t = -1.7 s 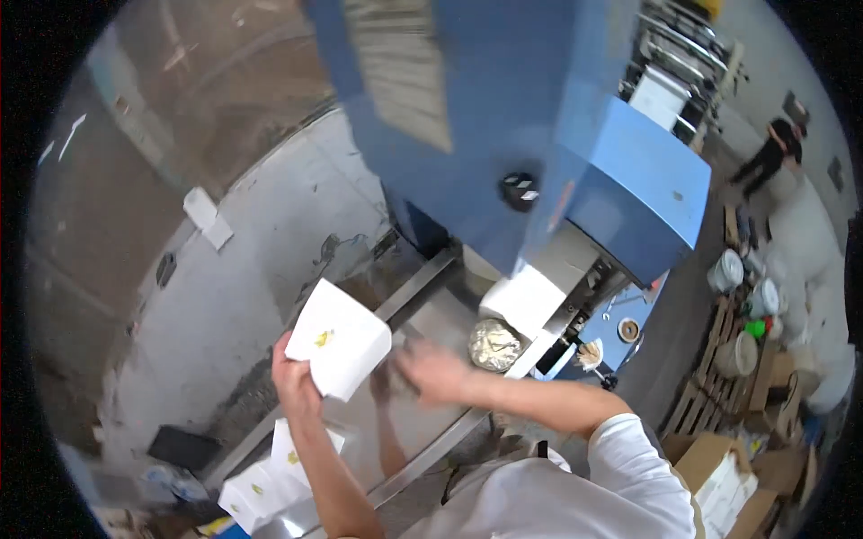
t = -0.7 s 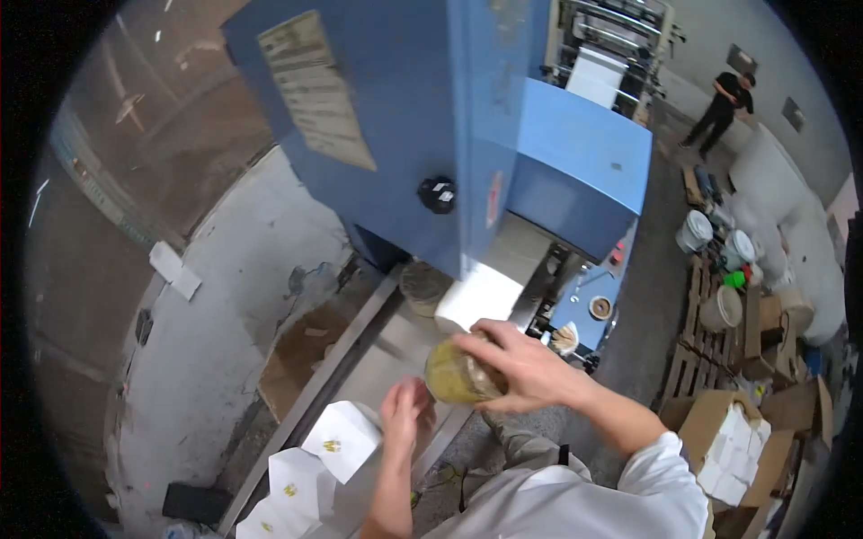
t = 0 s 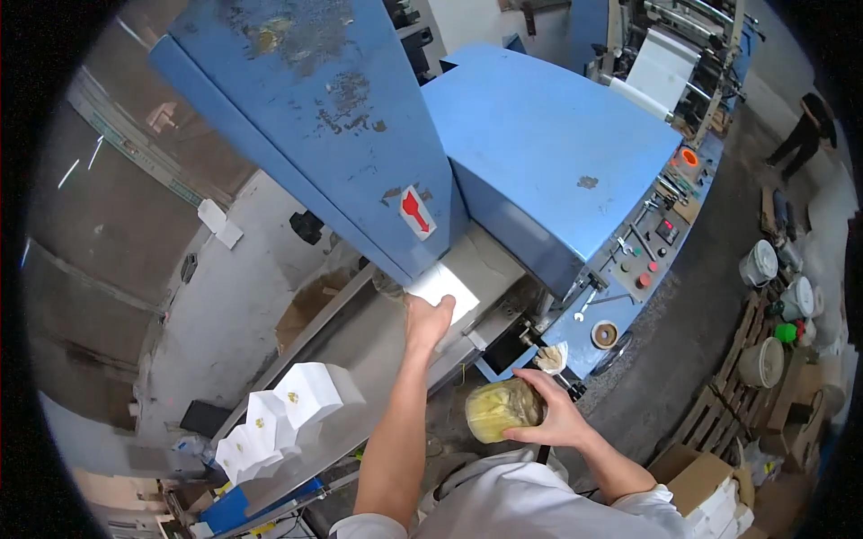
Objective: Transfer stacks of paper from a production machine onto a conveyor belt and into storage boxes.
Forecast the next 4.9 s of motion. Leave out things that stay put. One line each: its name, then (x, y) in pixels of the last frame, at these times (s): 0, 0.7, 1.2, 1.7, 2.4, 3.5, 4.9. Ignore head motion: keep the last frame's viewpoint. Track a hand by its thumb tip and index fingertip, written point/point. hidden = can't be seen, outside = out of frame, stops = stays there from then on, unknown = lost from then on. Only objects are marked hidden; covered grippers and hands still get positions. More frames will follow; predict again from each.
white napkin stack with gold logo: (309, 393) (309, 393) (309, 393) (309, 393) hidden hidden (300, 413)
plain white napkin stack: (444, 291) (338, 464) (349, 518) outside (204, 530) stops
yellowish tape-wrapped jar: (504, 410) (437, 330) (437, 319) stops
left hand: (447, 300)/(429, 295) (330, 491)/(325, 462) (345, 532)/(342, 508) outside outside outside (236, 476)/(247, 472)
right hand: (513, 434)/(523, 374) (436, 340)/(420, 296) (331, 476)/(342, 485) outside/(308, 529) (203, 525)/(203, 517) (218, 528)/(220, 527) (284, 407)/(301, 393)

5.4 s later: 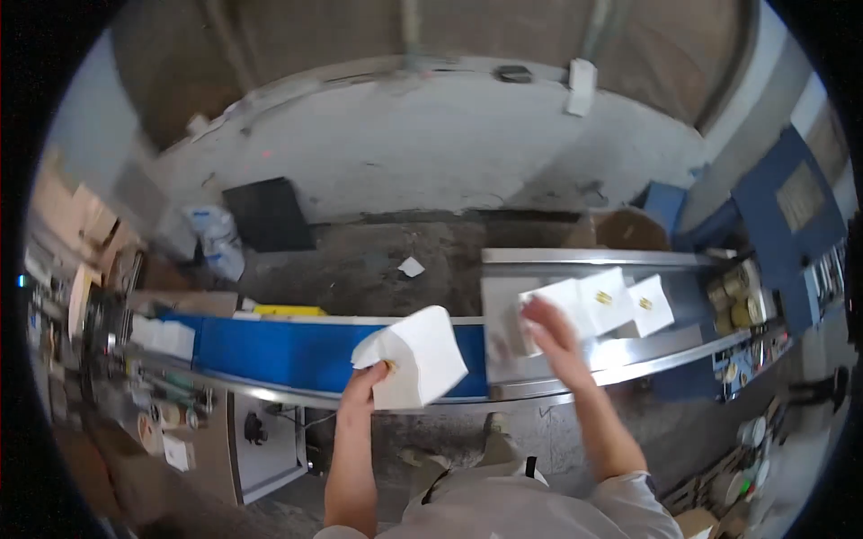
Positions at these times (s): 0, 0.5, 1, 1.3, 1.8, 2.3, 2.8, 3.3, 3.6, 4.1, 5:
white napkin stack with gold logo: (649, 305) (649, 305) (649, 305) (649, 305) (649, 305) (649, 309) (606, 317) stops
white napkin stack with gold logo: (411, 358) (242, 414) (200, 344) stops
white napkin stack with gold logo: (554, 313) (554, 313) (554, 313) (554, 313) (554, 313) (554, 313) (462, 330) (295, 403) (238, 374) (239, 356) (237, 352)
left hand: (392, 366)/(396, 345) (246, 418)/(245, 404) (281, 467)/(284, 470) (296, 465)/(297, 467) (295, 434)/(297, 425) (467, 340)/(462, 338) (443, 334)/(447, 326) (297, 405)/(301, 382) (227, 403)/(225, 393) (264, 466)/(264, 464) (350, 398)/(357, 390)
right hand: (540, 331)/(540, 304) (265, 394)/(269, 363) (213, 339)/(228, 328) (219, 334)/(235, 326) (298, 358)/(306, 347) (671, 302)/(679, 300) (609, 307)/(623, 285) (314, 394)/(330, 348) (247, 367)/(261, 334) (248, 349)/(266, 335) (519, 327)/(527, 312)

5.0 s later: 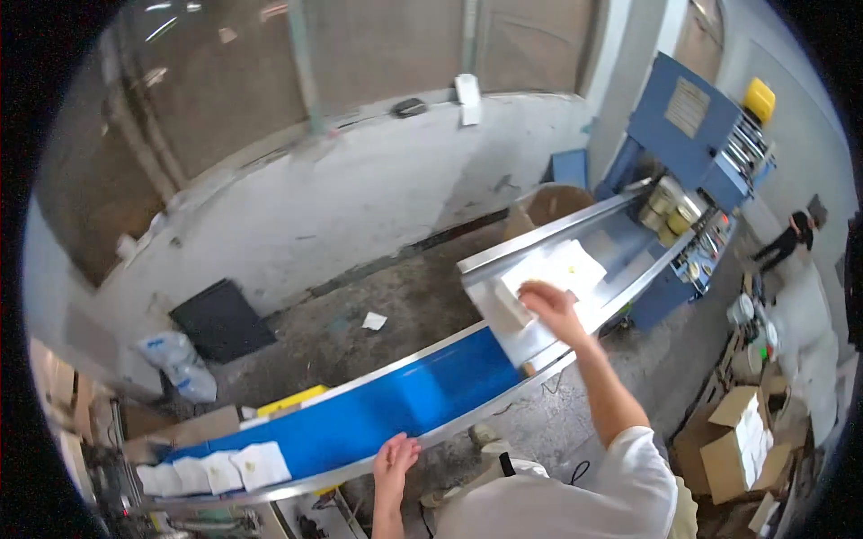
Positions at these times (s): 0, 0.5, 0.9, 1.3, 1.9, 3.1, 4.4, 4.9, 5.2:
white napkin stack with gold logo: (577, 267) (552, 288) (545, 295) (545, 295) (545, 295) (449, 361) (379, 391) stops
white napkin stack with gold logo: (531, 283) (501, 300) (446, 364) (351, 464) (312, 456) hidden (307, 449) stops
left hand: (408, 444)/(407, 437) (488, 314)/(489, 315) (433, 379)/(427, 362) (344, 475)/(331, 463) outside (438, 355)/(439, 348) outside outside outside
right hand: (526, 304)/(523, 292) (567, 282)/(567, 272) (487, 314)/(477, 303) (361, 446)/(351, 408) (316, 440)/(328, 422) (479, 333)/(481, 330) (236, 496)/(212, 468) outside outside

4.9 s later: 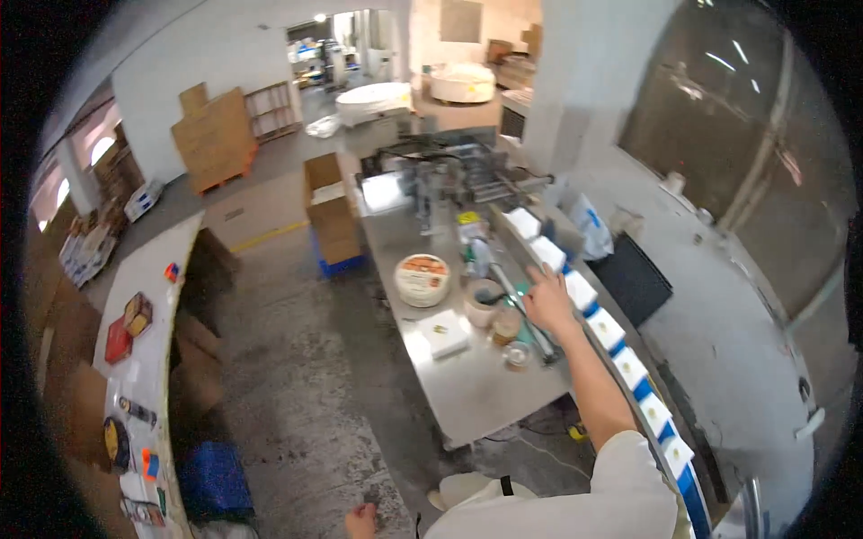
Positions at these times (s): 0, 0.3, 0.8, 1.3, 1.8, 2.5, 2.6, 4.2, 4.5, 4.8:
left hand: (377, 507)/(377, 511) (339, 486)/(337, 485) (277, 411)/(275, 410) (265, 338)/(264, 343) (247, 286)/(247, 290) (291, 215)/(292, 222) (302, 211)/(304, 218) (150, 243)/(153, 247) (221, 306)/(227, 311) (265, 337)/(273, 335)
right hand: (531, 300)/(533, 302) (397, 330)/(399, 323) (324, 363)/(327, 357) (317, 277)/(324, 276) (317, 223)/(327, 226) (330, 225)/(332, 230) (330, 223)/(333, 229) (226, 340)/(228, 342) (227, 382)/(229, 384) (233, 389)/(237, 395)

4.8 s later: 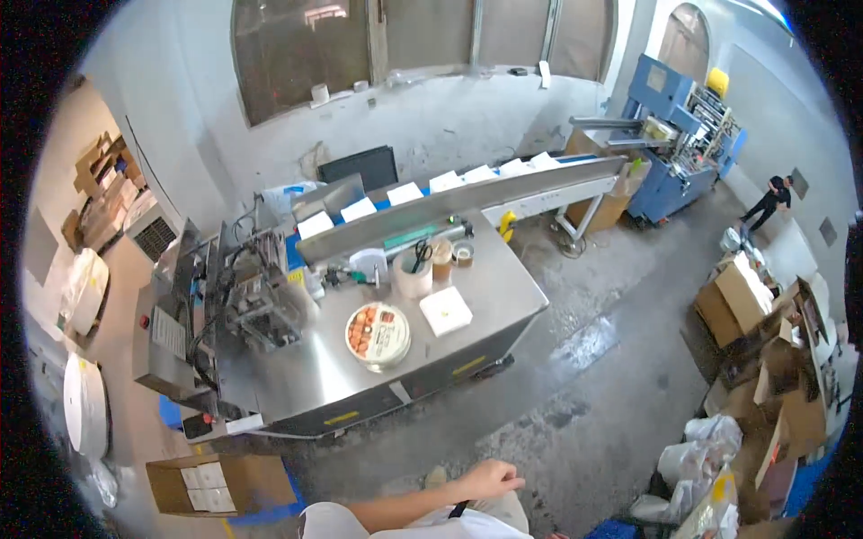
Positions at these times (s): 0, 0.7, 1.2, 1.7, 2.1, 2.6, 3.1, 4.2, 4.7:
left hand: (527, 483)/(512, 482) (634, 361)/(624, 366) (664, 251)/(656, 258) (652, 221)/(648, 222) (653, 213)/(649, 221) (602, 184)/(600, 185) (583, 178)/(581, 186) stops
right hand: (557, 536)/(557, 534) (635, 396)/(632, 396) (663, 338)/(660, 342) (654, 301)/(652, 303) (645, 270)/(643, 270) (625, 246)/(626, 250) (601, 227)/(600, 230) (595, 224)/(593, 226) (595, 221)/(594, 223)

